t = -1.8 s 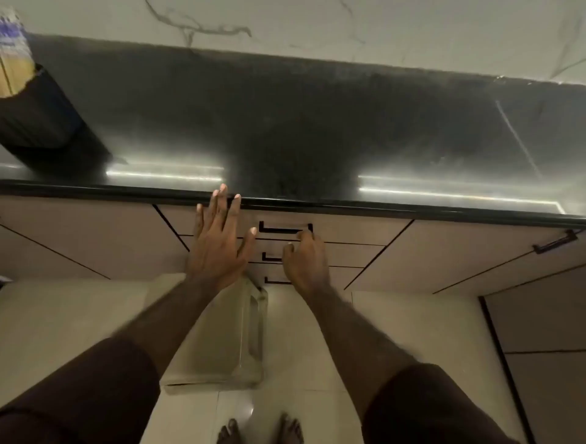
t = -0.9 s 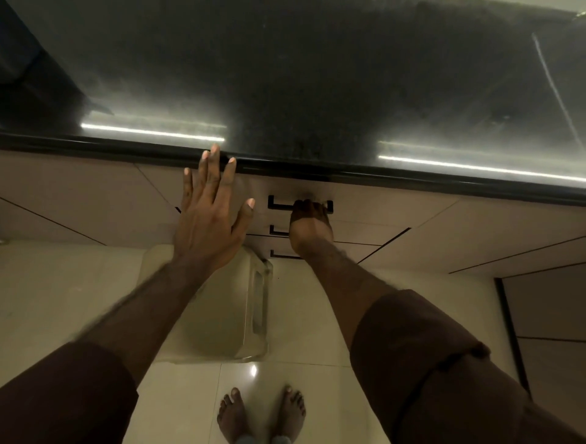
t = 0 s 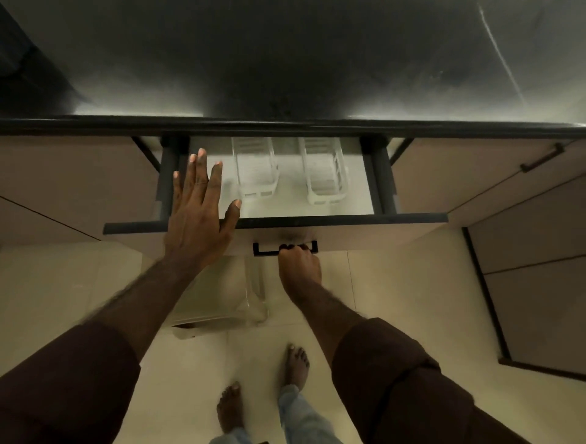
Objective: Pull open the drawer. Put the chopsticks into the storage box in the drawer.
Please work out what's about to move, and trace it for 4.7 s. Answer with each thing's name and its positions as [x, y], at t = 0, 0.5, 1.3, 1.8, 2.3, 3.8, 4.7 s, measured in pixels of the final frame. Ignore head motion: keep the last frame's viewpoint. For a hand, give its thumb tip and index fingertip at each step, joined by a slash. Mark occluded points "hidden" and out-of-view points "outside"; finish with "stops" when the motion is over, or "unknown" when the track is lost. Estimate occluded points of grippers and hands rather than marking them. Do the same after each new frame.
kitchen drawer with black handle: [277, 188] [286, 218] [287, 229] [308, 218] stops
left hand: [237, 199]/[215, 161] [212, 294]/[195, 249] [228, 340]/[199, 289] [165, 336]/[130, 276] outside outside outside
right hand: [281, 261]/[282, 254] [290, 330]/[288, 320] [287, 366]/[288, 347] [210, 343]/[226, 320] outside outside outside

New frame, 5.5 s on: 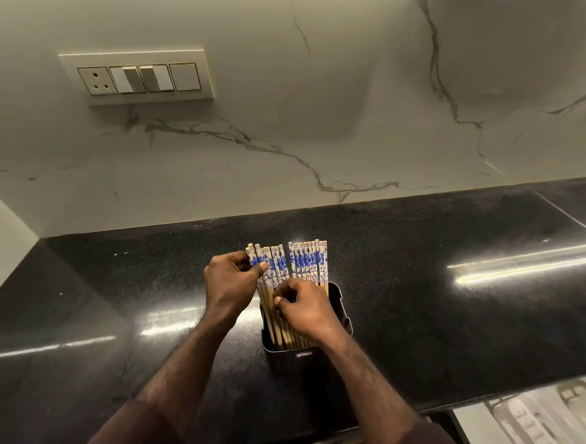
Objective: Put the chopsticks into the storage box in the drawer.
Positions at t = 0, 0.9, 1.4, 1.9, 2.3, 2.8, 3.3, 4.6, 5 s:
bunch of blue-patterned wooden chopsticks: [266, 293] [284, 256] [332, 309] outside outside outside outside outside outside
left hand: [264, 264]/[262, 255] [276, 217]/[282, 214] [324, 259]/[331, 255] [461, 430]/[462, 408] outside outside outside [548, 429]/[564, 438] [556, 430]/[576, 443]
right hand: [276, 296]/[272, 293] [294, 289]/[282, 285] [351, 360]/[329, 354] outside outside outside outside outside outside

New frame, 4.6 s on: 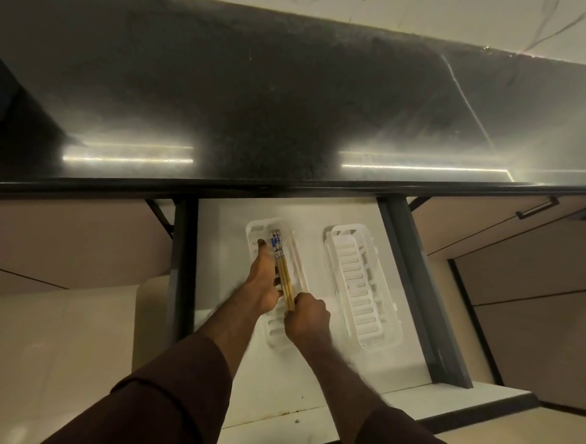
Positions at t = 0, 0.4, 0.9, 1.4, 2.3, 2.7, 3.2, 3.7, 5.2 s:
left hand: [264, 241]/[289, 255] [267, 240]/[289, 255] [269, 243]/[289, 253] [267, 242]/[284, 258] outside unknown
right hand: [292, 308]/[295, 307] [286, 312]/[289, 304] [285, 313]/[285, 316] [296, 311]/[290, 304] outside outside outside outside outside

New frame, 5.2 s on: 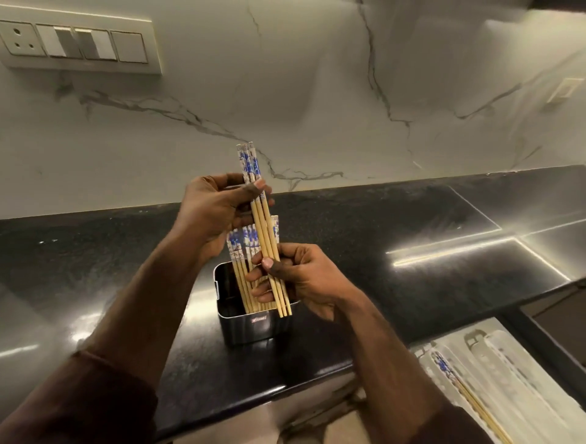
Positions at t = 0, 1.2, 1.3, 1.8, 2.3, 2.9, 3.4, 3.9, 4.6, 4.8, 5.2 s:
bunch of blue-patterned wooden chopsticks: [265, 231] outside outside outside [506, 412] [468, 403] [463, 399] [468, 401] stops
left hand: [260, 184]/[259, 180] outside outside outside [511, 401]/[518, 403] [480, 384]/[478, 386] [478, 382]/[477, 387] [483, 386]/[482, 389] [539, 393]/[537, 394] [568, 410]/[569, 411] outside
right hand: [264, 262]/[252, 259] outside outside outside outside [504, 433]/[499, 433] [500, 437]/[494, 429] [504, 427]/[496, 419] [571, 399]/[562, 387] outside outside

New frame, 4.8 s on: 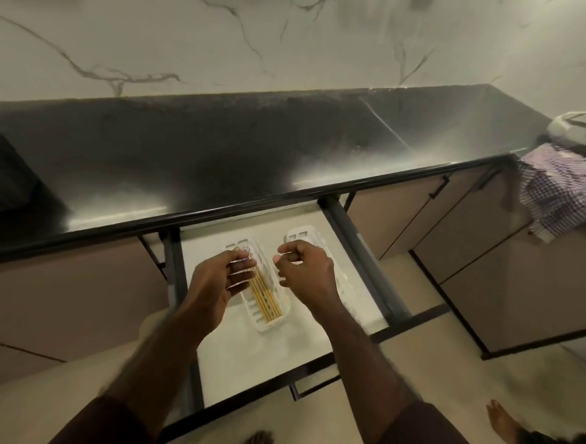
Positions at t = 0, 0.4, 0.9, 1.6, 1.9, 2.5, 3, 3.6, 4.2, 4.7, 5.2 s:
bunch of blue-patterned wooden chopsticks: hidden outside outside outside outside outside outside outside outside outside [127, 368]
left hand: [234, 253]/[248, 257] [158, 311]/[186, 311] outside outside outside outside outside outside outside outside [137, 272]/[175, 278]
right hand: [276, 255]/[278, 249] [233, 316]/[235, 305] outside outside outside outside outside outside outside outside outside

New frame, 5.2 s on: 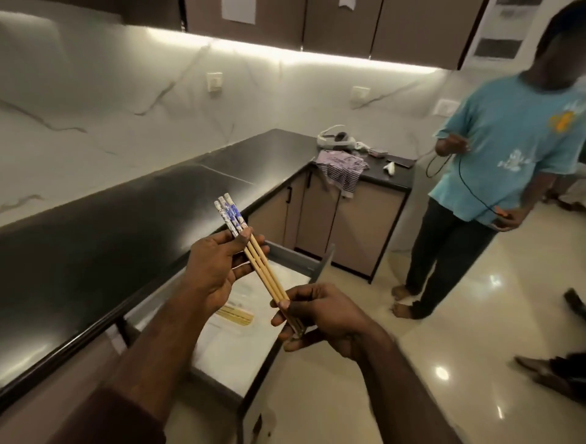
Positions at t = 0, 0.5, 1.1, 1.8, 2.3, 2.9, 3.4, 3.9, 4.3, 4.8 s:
bunch of blue-patterned wooden chopsticks: [260, 265] [280, 265] [240, 288] [222, 313] [215, 321] [214, 322] [222, 323] [222, 323] [222, 323] hidden
left hand: [245, 231]/[254, 231] [264, 242]/[270, 242] [233, 276]/[236, 278] [219, 295]/[222, 296] [219, 297]/[219, 301] [220, 300]/[223, 305] [219, 292]/[224, 293] [194, 270]/[204, 269] [175, 295]/[187, 290] outside
right hand: [283, 302]/[272, 306] [303, 286]/[298, 289] [259, 286]/[259, 292] [237, 306]/[238, 309] [235, 323]/[234, 320] [231, 318]/[231, 318] [231, 304]/[230, 302] [213, 262]/[214, 258] [206, 273]/[207, 276] [39, 332]/[41, 335]

